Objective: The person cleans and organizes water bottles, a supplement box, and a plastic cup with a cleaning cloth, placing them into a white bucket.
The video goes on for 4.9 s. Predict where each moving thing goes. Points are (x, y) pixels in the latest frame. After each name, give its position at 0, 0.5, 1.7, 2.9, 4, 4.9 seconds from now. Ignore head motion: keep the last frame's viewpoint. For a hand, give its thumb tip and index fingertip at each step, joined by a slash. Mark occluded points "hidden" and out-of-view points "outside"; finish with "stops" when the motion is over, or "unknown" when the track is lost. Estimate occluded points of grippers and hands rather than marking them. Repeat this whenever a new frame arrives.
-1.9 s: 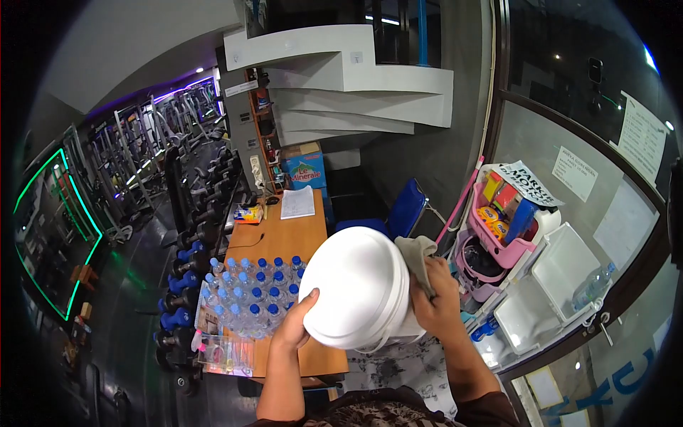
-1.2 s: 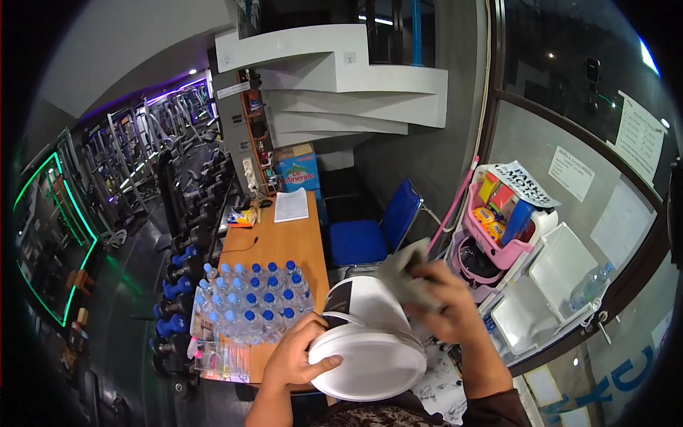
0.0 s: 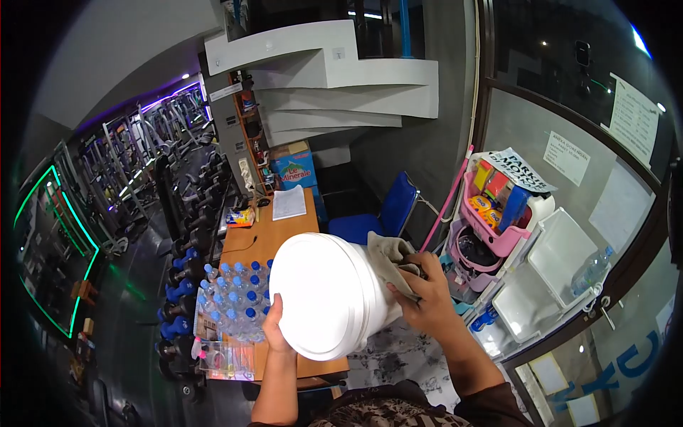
white lidded plastic bucket: (333, 296) (341, 262) (396, 337) (480, 343) (499, 332) (496, 333)
grey cleaning cloth: (393, 264) (396, 272) (442, 314) (478, 349) (484, 352) (488, 347)
left hand: (274, 294)/(299, 281) (286, 284)/(310, 271) (372, 342)/(371, 336) (463, 347)/(461, 349) (494, 330)/(486, 336) (481, 338)/(480, 340)
right hand: (395, 288)/(394, 271) (391, 306)/(387, 289) (438, 322)/(438, 321) (482, 352)/(481, 352) (488, 354)/(486, 355) (493, 347)/(491, 348)

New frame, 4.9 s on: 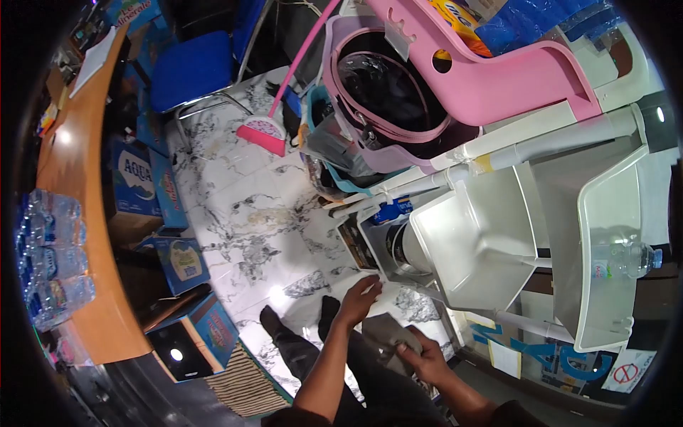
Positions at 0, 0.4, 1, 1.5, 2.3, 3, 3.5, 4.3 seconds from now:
left hand: (378, 283)/(378, 277) (363, 380)/(356, 339) unknown
right hand: (399, 346)/(396, 340) (398, 343)/(386, 329) unknown

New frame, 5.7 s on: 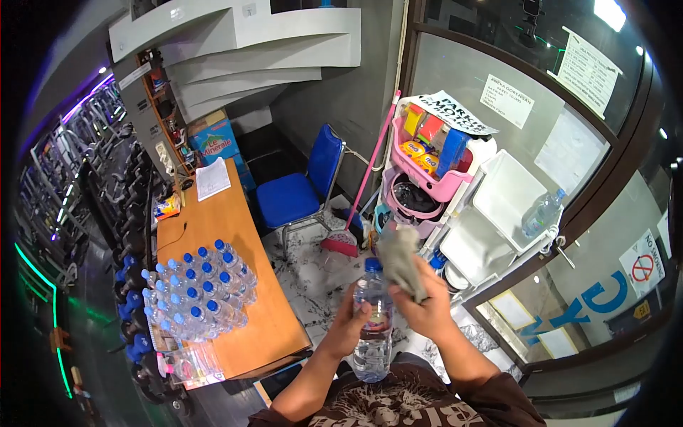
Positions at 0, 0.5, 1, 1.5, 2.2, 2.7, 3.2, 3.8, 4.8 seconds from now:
grey cleaning cloth: (401, 262) (464, 314) (514, 269) (531, 276) (510, 262) (544, 199) (516, 265) (504, 267) (467, 289)
water bottle with dark blue cap: (372, 322) (450, 271) (505, 272) (527, 257) (508, 256) (524, 246) (506, 242) (489, 241) (447, 243)
left hand: (362, 302)/(366, 281) (421, 265)/(445, 262) (485, 257)/(485, 246) (510, 241)/(500, 235) (504, 256)/(482, 236) (509, 240)/(501, 228) (493, 238)/(490, 230) (477, 245)/(479, 233) (431, 229)/(445, 230)
right hand: (391, 297)/(393, 275) (480, 335)/(479, 327) (518, 298)/(519, 288) (524, 294)/(521, 265) (516, 296)/(517, 287) (541, 226)/(539, 209) (515, 293)/(521, 279) (512, 299)/(511, 288) (483, 316)/(474, 298)

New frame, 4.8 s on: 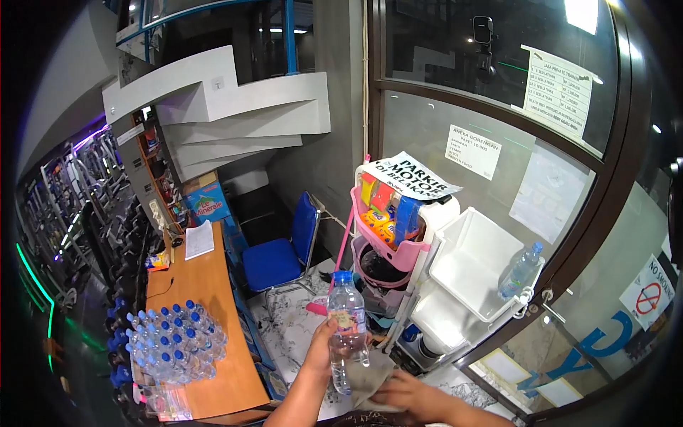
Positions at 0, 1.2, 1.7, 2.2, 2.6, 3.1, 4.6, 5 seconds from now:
grey cleaning cloth: (370, 379) (390, 356) (467, 323) (455, 345) (459, 344) (449, 330) (276, 364) (297, 353)
water bottle with dark blue cap: (348, 332) (356, 327) (429, 323) (443, 325) (454, 325) (466, 326) stops
water bottle with dark blue cap: (196, 366) (196, 366) hidden hidden hidden hidden (195, 364) (216, 369)
left hand: (331, 317)/(358, 315) (358, 330)/(358, 317) (437, 328)/(423, 317) (481, 314)/(477, 302) (485, 315)/(484, 303) (444, 329)/(436, 316) (190, 357)/(177, 351) (196, 365)/(187, 352)
right hand: (392, 407)/(372, 390) (390, 373)/(391, 363) (468, 343)/(468, 333) (460, 361)/(456, 350) (464, 359)/(460, 350) (451, 345)/(449, 336) (284, 376)/(281, 366) (297, 349)/(294, 346)

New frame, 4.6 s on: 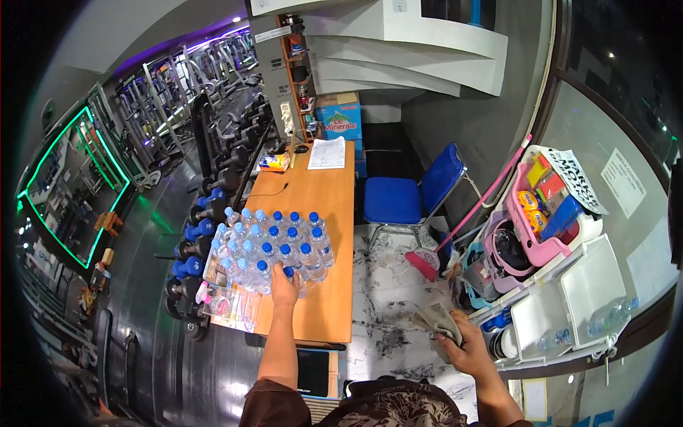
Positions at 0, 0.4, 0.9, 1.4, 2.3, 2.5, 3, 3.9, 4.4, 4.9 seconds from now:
grey cleaning cloth: (438, 322) (445, 313) (463, 326) (470, 325) (517, 342) (538, 336) (554, 278) (558, 330) (580, 318) (511, 343)
water bottle with dark blue cap: (292, 281) (337, 304) (443, 317) (470, 308) (525, 317) (557, 303) (560, 301) (581, 294) (582, 310) (544, 284)
left hand: (296, 275)/(284, 265) (327, 297)/(320, 279) (435, 301)/(416, 254) (447, 269)/(451, 243) (467, 251)/(510, 258) (518, 252)/(526, 259) (524, 271)/(528, 270) (534, 258)/(559, 271) (550, 295)/(545, 283) (503, 256)/(515, 265)
right hand: (441, 338)/(441, 326) (449, 309)/(443, 304) (469, 322)/(463, 310) (459, 369)/(456, 350) (507, 363)/(511, 332) (508, 355)/(534, 327) (540, 327)/(547, 309) (550, 347)/(553, 326) (567, 331)/(579, 319) (502, 373)/(504, 358)

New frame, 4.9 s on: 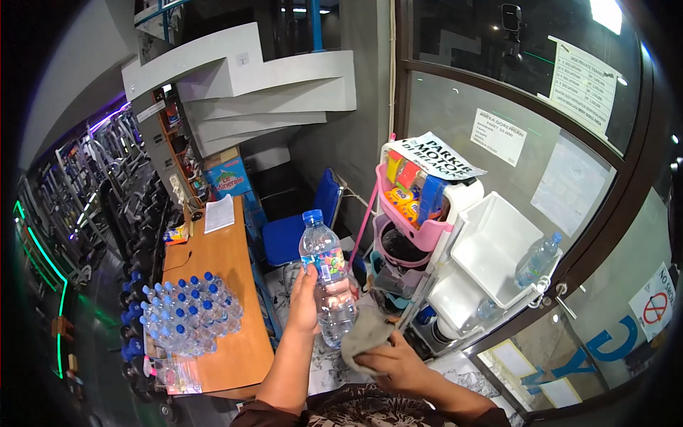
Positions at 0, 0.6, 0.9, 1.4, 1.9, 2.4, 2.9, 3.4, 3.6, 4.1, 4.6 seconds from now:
grey cleaning cloth: (366, 337) (279, 349) (270, 356) (250, 321) (259, 294) (300, 368) (428, 347) (471, 339) (477, 337) (478, 339) (460, 333)
water bottle with dark blue cap: (328, 279) (244, 297) (240, 312) (243, 328) (257, 336) (293, 326) (418, 310) (474, 300) (483, 308) (483, 313) (471, 320)
left hand: (307, 264)/(339, 266) (228, 283)/(266, 283) (219, 291)/(257, 298) (245, 322)/(263, 317) (248, 318)/(276, 327) (285, 308)/(311, 317) (419, 310)/(413, 304) (480, 308)/(468, 293) (489, 314)/(481, 298) (488, 319)/(486, 307) (447, 323)/(442, 312)
right hand: (376, 367)/(358, 353) (300, 383)/(274, 369) (264, 364)/(265, 348) (261, 363)/(241, 345) (265, 311)/(257, 292) (314, 392)/(293, 375) (437, 357)/(432, 348) (483, 347)/(473, 340) (488, 346)/(478, 339) (490, 348)/(480, 340) (467, 337)/(462, 332)

